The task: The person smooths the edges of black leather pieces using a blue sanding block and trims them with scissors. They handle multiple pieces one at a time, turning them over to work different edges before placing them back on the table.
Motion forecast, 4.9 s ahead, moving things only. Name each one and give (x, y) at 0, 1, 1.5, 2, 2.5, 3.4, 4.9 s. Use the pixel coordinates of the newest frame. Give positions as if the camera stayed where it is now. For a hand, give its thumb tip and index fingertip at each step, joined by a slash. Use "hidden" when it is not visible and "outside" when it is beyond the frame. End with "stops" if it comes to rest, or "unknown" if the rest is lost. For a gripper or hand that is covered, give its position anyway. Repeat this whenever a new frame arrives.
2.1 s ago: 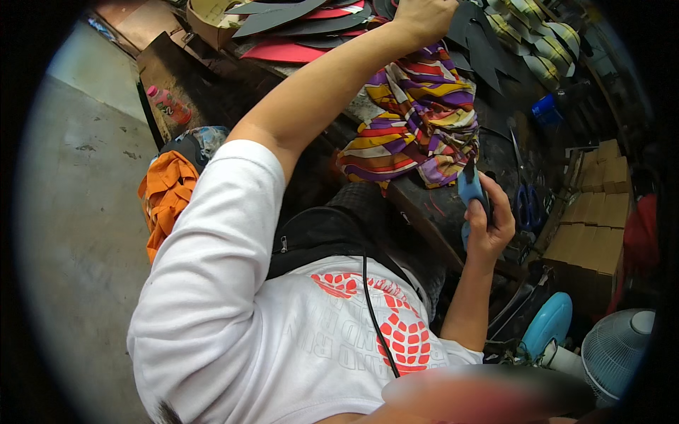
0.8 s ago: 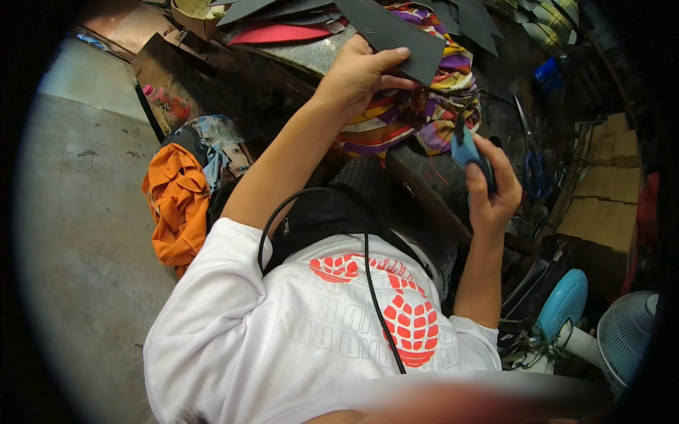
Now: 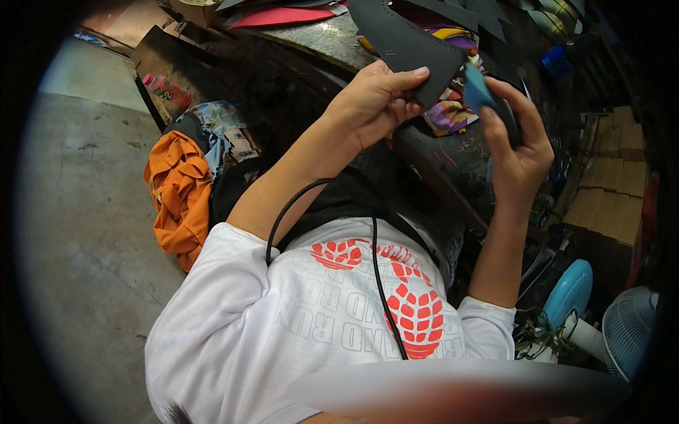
black leather shoe upper: (408, 48) (413, 57) (419, 55) (417, 48) (420, 55) (423, 59) (408, 66)
blue sanding block: (486, 101) (533, 148) (538, 129) (487, 110) (506, 120) (473, 155) (465, 159)
left hand: (421, 69)/(427, 67) (404, 71)/(408, 69) (424, 83)/(414, 78) (421, 79)/(428, 75) (421, 78)/(427, 74) (421, 77)/(421, 75) (409, 84)/(412, 72)
right hand: (481, 112)/(486, 88) (533, 153)/(534, 139) (533, 132)/(540, 112) (484, 116)/(492, 94) (502, 124)/(508, 101) (470, 161)/(474, 137) (472, 136)/(481, 117)

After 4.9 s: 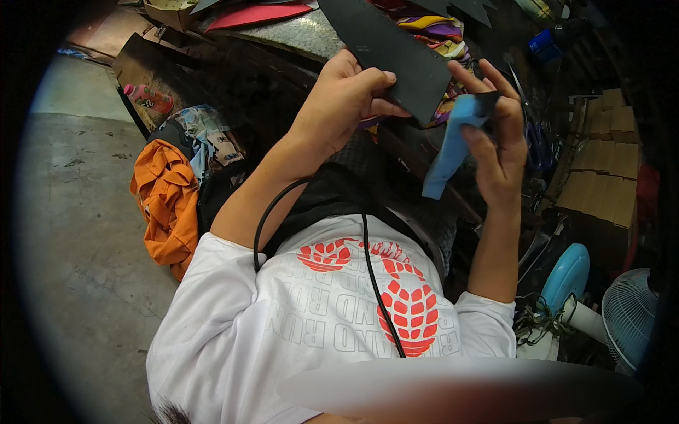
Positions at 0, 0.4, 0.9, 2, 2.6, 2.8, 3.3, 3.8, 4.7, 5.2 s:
black leather shoe upper: (390, 53) (378, 33) (372, 50) (389, 70) (394, 74) (394, 75) (398, 77) (396, 79) (394, 73) (374, 67)
blue sanding block: (454, 146) (449, 141) (439, 147) (514, 44) (456, 6) (461, 9) (450, 10) outside (498, 23) (552, 137)
left hand: (392, 72)/(395, 60) (386, 63)/(385, 49) (361, 51)/(324, 64) outside outside outside outside outside outside (374, 3)/outside
right hand: (461, 123)/(469, 102) (461, 106)/(472, 97) (445, 108)/(452, 88) (517, 49)/(517, 40) (458, 11)/outside (463, 16)/(461, 0) (457, 12)/(457, 1) (455, 0)/outside (531, 2)/(538, 0) (586, 115)/(582, 99)

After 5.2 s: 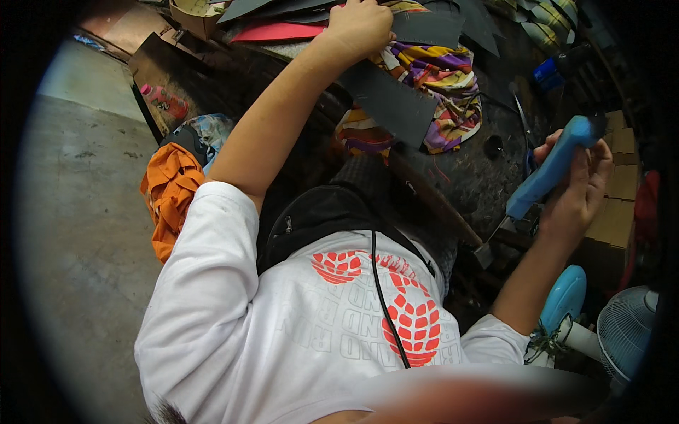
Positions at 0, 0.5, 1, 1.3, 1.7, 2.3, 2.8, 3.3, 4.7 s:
black leather shoe upper: (387, 95) (385, 67) (432, 178) (435, 178) (442, 195) (448, 198) (454, 189) (458, 183) (452, 201)
blue sanding block: (550, 167) (542, 161) (488, 121) (503, 110) (504, 108) (499, 112) (477, 126) (449, 136) (511, 134)
left hand: (391, 32)/(376, 16) outside (394, 70)/(404, 76) (406, 87)/(412, 95) (422, 98)/(417, 113) (426, 92)/(427, 111) (432, 83)/(434, 103) (437, 75)/(445, 86) (445, 100)/(442, 114)
right hand: (582, 146)/(579, 131) (567, 130)/(562, 116) (494, 113)/(493, 105) (499, 109)/(507, 99) (498, 103)/(506, 94) (487, 115)/(495, 102) (470, 129)/(476, 111) (451, 139)/(455, 121) (503, 130)/(514, 121)

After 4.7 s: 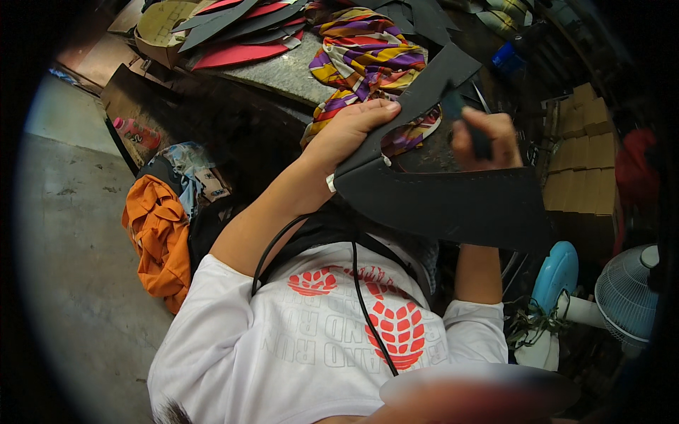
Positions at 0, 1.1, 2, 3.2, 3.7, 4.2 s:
black leather shoe upper: (419, 198) (421, 183) (420, 147) (425, 152) (436, 184) (460, 176)
blue sanding block: (467, 122) (410, 139) (432, 69) (448, 93) stops
blue-handled scissors: hidden hidden hidden (493, 117) (493, 117) (472, 225)
left hand: (399, 100)/(398, 114) (406, 77)/(413, 79) (358, 36)/(374, 42) (366, 118)/(357, 61) (397, 167)/(400, 72) (401, 140)/(408, 101)
right hand: (461, 120)/(469, 108) (412, 151)/(413, 131) (448, 78)/(444, 34) (516, 147)/(522, 139) (520, 153)/(519, 148) (491, 228)/(458, 219)

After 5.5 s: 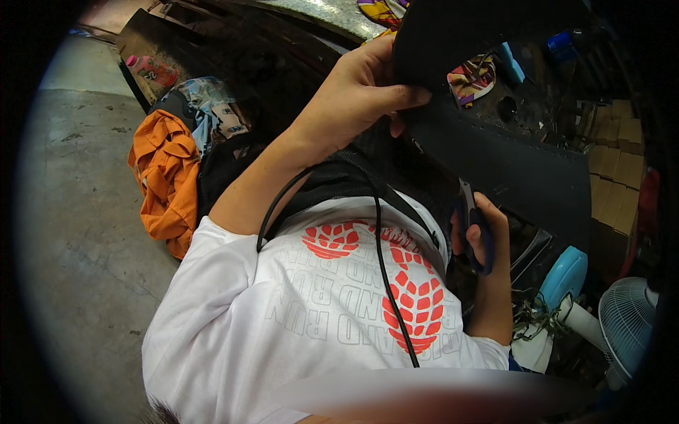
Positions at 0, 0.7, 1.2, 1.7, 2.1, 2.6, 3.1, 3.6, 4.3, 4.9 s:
black leather shoe upper: (477, 154) (476, 170) (478, 170) (478, 170) (487, 148) (489, 151) (490, 149) (458, 105) (452, 117) (456, 130)
blue sanding block: (510, 61) (510, 61) (510, 61) (510, 61) (510, 61) (510, 61) (510, 61) (510, 61) (529, 25) (481, 81)
blue-handled scissors: (472, 217) (479, 228) (477, 229) (477, 230) (489, 224) (471, 216) (469, 219) (534, 71) (538, 76) (543, 83)
left hand: (428, 97)/(432, 56) (425, 97)/(435, 63) (426, 96)/(434, 60) (431, 98)/(439, 63) (428, 85)/(433, 50) (436, 92)/(438, 57) (434, 93)/(438, 54) (381, 44)/(388, 14) (386, 23)/(391, 7) (432, 25)/(441, 21)
right hand: (471, 233)/(454, 215) (488, 240)/(467, 206) (479, 241)/(474, 205) (492, 239)/(470, 203) (492, 231)/(474, 202) (451, 231)/(457, 219) (459, 224)/(461, 216) (549, 112)/(555, 116) (522, 41)/(532, 27) (486, 100)/(492, 78)

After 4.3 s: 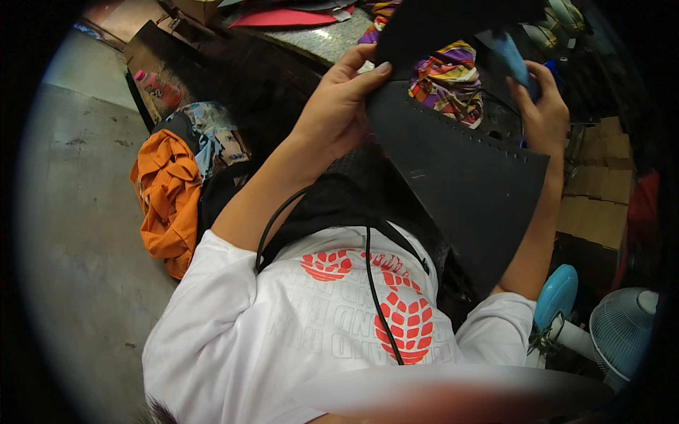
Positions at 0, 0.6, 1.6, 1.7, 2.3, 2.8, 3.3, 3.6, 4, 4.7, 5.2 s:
black leather shoe upper: (440, 154) (444, 166) (444, 189) (444, 189) (415, 166) (412, 115) (416, 113) (406, 101) (406, 95) (404, 54) (402, 50)
blue sanding block: (515, 61) (464, 123) (479, 148) (474, 150) (444, 123) (538, 156) (534, 165) (539, 170) (538, 163) (438, 57) (445, 77)
left hand: (384, 66)/(389, 49) (424, 68)/(433, 62) (437, 76)/(445, 69) (437, 76)/(444, 68) (409, 53)/(419, 51) (389, 13)/(398, 17) (384, 102)/(377, 67) (377, 62)/(379, 46) (382, 69)/(383, 50) (387, 47)/(400, 46) (386, 44)/(405, 48)
right hand: (508, 76)/(519, 61) (471, 137)/(478, 117) (474, 154)/(481, 134) (472, 156)/(477, 138) (442, 120)/(456, 86) (545, 141)/(552, 118) (522, 159)/(528, 146) (518, 153)/(521, 142) (524, 152)/(526, 140) (445, 64)/(447, 53) (453, 78)/(448, 62)

